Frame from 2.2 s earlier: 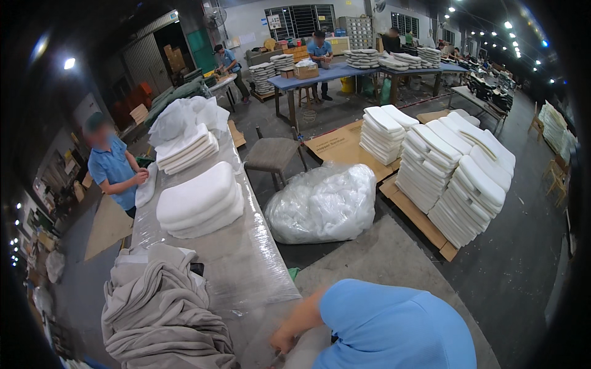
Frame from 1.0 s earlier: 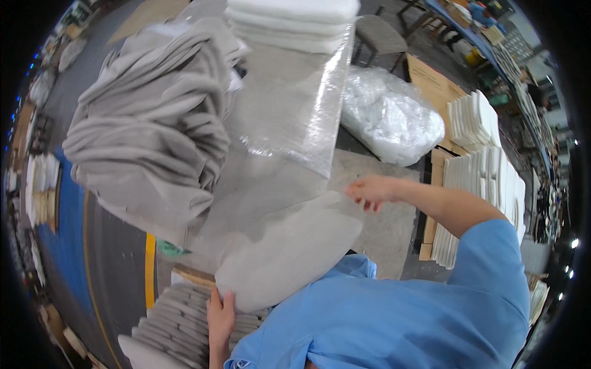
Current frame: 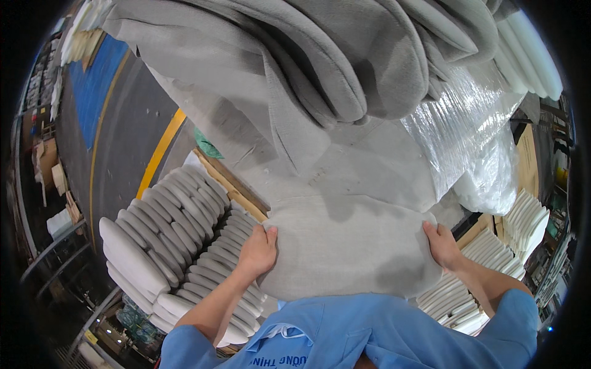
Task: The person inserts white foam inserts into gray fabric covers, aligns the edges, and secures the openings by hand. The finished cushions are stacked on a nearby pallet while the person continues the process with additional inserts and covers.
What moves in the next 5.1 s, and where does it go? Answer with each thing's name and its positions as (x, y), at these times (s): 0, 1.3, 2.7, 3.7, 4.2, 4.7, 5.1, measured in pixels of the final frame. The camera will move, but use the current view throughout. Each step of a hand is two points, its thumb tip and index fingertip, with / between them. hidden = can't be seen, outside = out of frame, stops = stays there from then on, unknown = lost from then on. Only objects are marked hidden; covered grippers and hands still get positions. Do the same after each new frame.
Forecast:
gray fabric-covered cushion: (349, 249) (368, 229) (385, 232) (402, 219) (406, 212) (413, 217) (419, 213)
left hand: (273, 227)/(263, 235) (238, 241)/(233, 217) unknown
right hand: (426, 221)/(428, 233) (476, 202)/(450, 194) (476, 184)/(452, 175) (508, 161)/(482, 144) (495, 159)/(485, 135) (464, 192)/(487, 169) (516, 171)/(505, 150)

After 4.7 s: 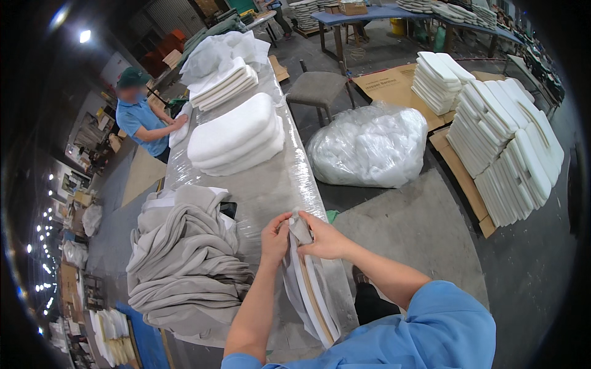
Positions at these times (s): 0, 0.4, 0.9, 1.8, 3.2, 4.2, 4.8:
left hand: (288, 221)/(292, 215) (260, 191)/(273, 189) (277, 201)/(298, 196) (279, 220)/(281, 208) (291, 213)/(290, 210) (284, 191)/(293, 188) (283, 204)/(295, 200)
right hand: (299, 245)/(299, 216) (305, 185)/(291, 196) (289, 185)/(279, 212) (287, 235)/(292, 217) (297, 214)/(303, 219) (296, 178)/(295, 180) (255, 200)/(264, 179)

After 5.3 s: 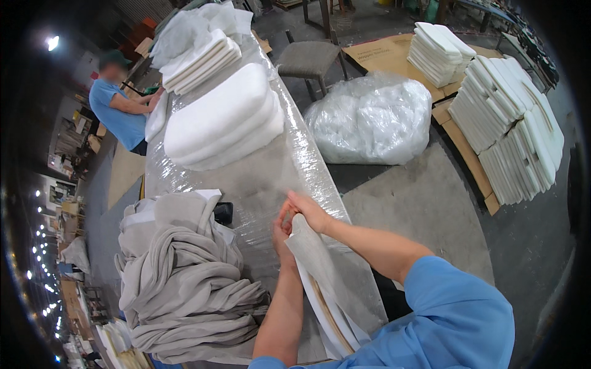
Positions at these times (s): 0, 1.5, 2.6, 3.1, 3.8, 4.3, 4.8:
gray fabric-covered cushion: (331, 291) (316, 364) outside (322, 331) (320, 301) (320, 300) (328, 297)
left hand: (279, 217)/(290, 209) outside outside outside/(313, 360) (327, 344)/(347, 340) (313, 316)/(300, 295) (260, 248)/(264, 250)
right hand: (288, 190)/(280, 218) (327, 283)/(320, 283) (322, 282)/(307, 289) (291, 256)/(290, 264) (263, 246)/(254, 236) (253, 243)/(253, 242) (257, 235)/(261, 232)

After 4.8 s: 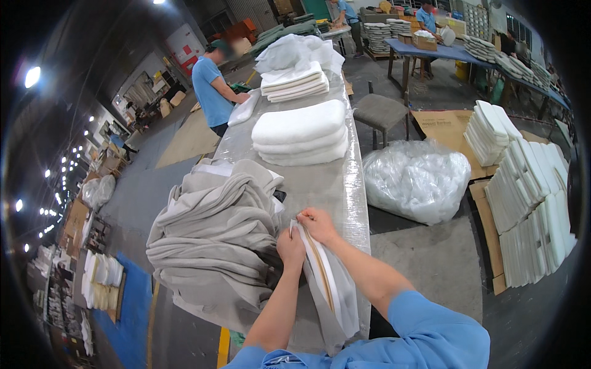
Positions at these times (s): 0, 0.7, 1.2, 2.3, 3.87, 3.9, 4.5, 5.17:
gray fabric-covered cushion: (328, 286) (318, 282) (313, 276) (305, 269) (318, 274) (319, 275) (345, 278) (328, 321)
left hand: (295, 226)/(296, 231) (288, 237)/(290, 236) (286, 238)/(289, 237) (288, 235)/(291, 236) (270, 212)/(280, 203) (274, 214)/(283, 205) (309, 310)/(307, 310) (285, 354)/(284, 345)
right hand: (297, 216)/(300, 217) (298, 231)/(297, 231) (298, 236)/(296, 231) (294, 235)/(294, 230) (312, 188)/(303, 191) (310, 181)/(301, 185) (355, 213)/(350, 213) (375, 268)/(370, 274)

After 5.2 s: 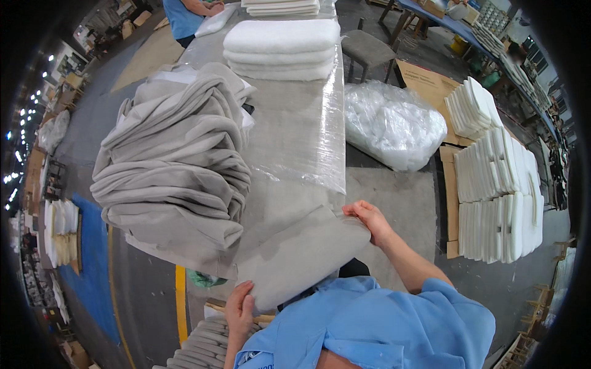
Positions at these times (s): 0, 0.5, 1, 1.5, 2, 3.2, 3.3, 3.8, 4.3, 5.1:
gray fabric-covered cushion: (300, 256) (302, 258) (301, 253) (280, 257) (277, 244) (276, 292) (272, 312) outside outside hidden
left hand: (254, 295)/(251, 284) (273, 245)/(258, 233) (277, 230)/(278, 233) (256, 286)/(256, 275) (228, 267)/(242, 261) (291, 344)/(277, 341) (285, 356)/(273, 354) outside outside outside
right hand: (355, 203)/(347, 208) (297, 202)/(301, 207) (311, 202)/(308, 199) (346, 233)/(328, 220) (330, 226)/(313, 207) (304, 222)/(301, 211) (292, 239)/(284, 227) outside outside unknown

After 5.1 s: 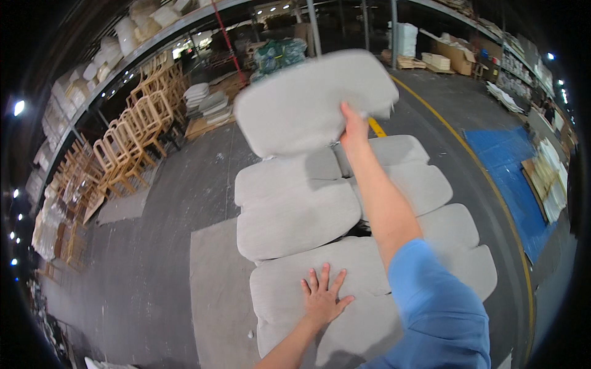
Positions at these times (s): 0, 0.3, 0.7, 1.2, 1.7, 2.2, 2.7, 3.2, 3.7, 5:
gray fabric-covered cushion: (314, 103) (332, 158) (335, 154) (340, 162) stops
left hand: (352, 297)/(342, 271) (356, 297)/(347, 271) (358, 294)/(348, 269) (358, 298)/(349, 271) (361, 294)/(353, 268) (354, 294)/(344, 269) (370, 331)/(378, 308) outside outside outside
right hand: (340, 100)/(346, 94) (349, 158)/(358, 161) (359, 148)/(372, 156) (316, 159)/(323, 146) (335, 167)/(337, 153) (396, 306)/(401, 287) outside outside unknown

